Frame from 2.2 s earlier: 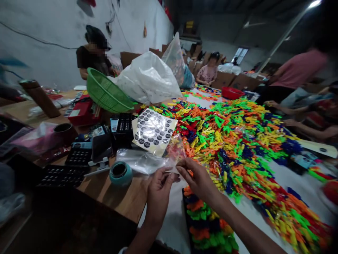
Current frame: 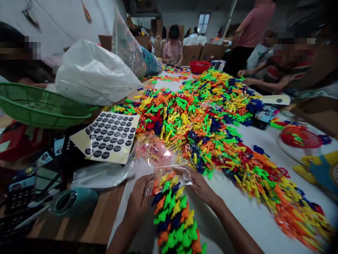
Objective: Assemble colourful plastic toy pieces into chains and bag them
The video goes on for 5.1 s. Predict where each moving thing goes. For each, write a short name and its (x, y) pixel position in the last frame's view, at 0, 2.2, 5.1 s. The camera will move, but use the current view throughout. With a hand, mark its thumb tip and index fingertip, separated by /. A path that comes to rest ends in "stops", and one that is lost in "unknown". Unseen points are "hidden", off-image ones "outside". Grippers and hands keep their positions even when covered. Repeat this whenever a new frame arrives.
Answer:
clear plastic bag: (160, 161) (168, 204) (182, 200)
rack filled with colourful toy pieces: (174, 215) (181, 250) (182, 227)
left hand: (150, 183)/(155, 176) (158, 240)/(160, 243) (162, 203)/(163, 191)
right hand: (184, 177)/(172, 170) (199, 246)/(191, 241) (213, 208)/(207, 194)

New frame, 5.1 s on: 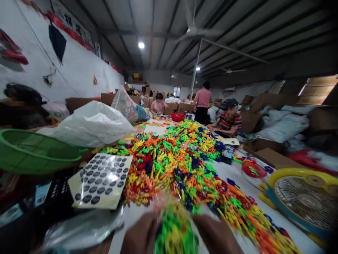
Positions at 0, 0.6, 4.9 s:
clear plastic bag: (174, 219) (173, 219) outside
rack filled with colourful toy pieces: (175, 231) (175, 224) outside
left hand: (161, 219)/(160, 212) (148, 186)/(148, 188) outside
right hand: (195, 221)/(191, 214) (190, 179)/(183, 176) outside

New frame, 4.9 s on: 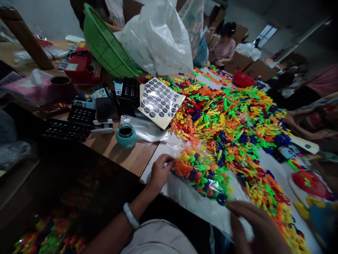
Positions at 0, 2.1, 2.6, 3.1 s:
clear plastic bag: (203, 182) hidden (191, 174) (197, 177)
rack filled with colourful toy pieces: (202, 175) hidden (185, 161) (187, 155)

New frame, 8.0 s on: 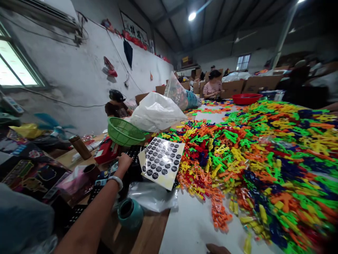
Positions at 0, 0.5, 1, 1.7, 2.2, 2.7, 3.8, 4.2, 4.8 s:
black perforated plastic rack: hidden (134, 153) (147, 164) outside outside outside outside outside outside

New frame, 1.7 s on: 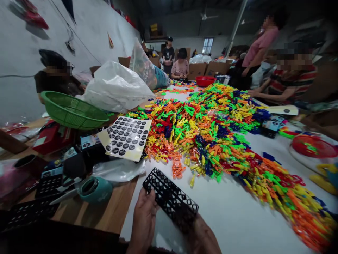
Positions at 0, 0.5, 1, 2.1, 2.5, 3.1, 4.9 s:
black perforated plastic rack: (170, 198) (174, 217) (169, 210) (180, 217) (182, 218) (185, 218) (188, 216)
blue plastic toy piece: hidden hidden hidden hidden hidden (180, 170) (168, 186)
left hand: (156, 190)/(152, 179) (164, 196)/(161, 184) (165, 199)/(159, 186) (172, 208)/(168, 191) (177, 220)/(176, 204) (179, 225)/(178, 207) (170, 187)/(170, 186)
right hand: (197, 214)/(185, 201) (179, 203)/(179, 182) (175, 197)/(178, 181) (202, 160)/(206, 160) (200, 159)/(205, 163) (179, 181)/(185, 174) unknown

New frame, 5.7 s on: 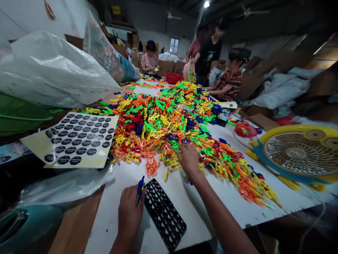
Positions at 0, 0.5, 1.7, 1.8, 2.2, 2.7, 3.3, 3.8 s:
orange plastic toy piece: hidden (170, 157) (156, 169) (155, 165) (156, 165) (155, 164) (158, 169) (158, 170)
orange plastic toy piece: hidden hidden (191, 151) (197, 154) (166, 170) hidden hidden hidden
blue plastic toy piece: hidden hidden (180, 145) (180, 145) (180, 145) (180, 145) (181, 147) (157, 188)
left hand: (145, 189)/(143, 189) (145, 189)/(143, 189) (155, 167)/(156, 166) (157, 168)/(159, 169) (156, 168)/(159, 167) (160, 170)/(160, 164) (158, 169)/(161, 163) (156, 167)/(160, 165)
right hand: (176, 153)/(178, 151) (166, 168)/(166, 170) (196, 157)/(199, 153) (197, 160)/(200, 155) (157, 182)/(157, 181) (156, 177)/(154, 176) (178, 163)/(179, 164) (146, 193)/(148, 191)

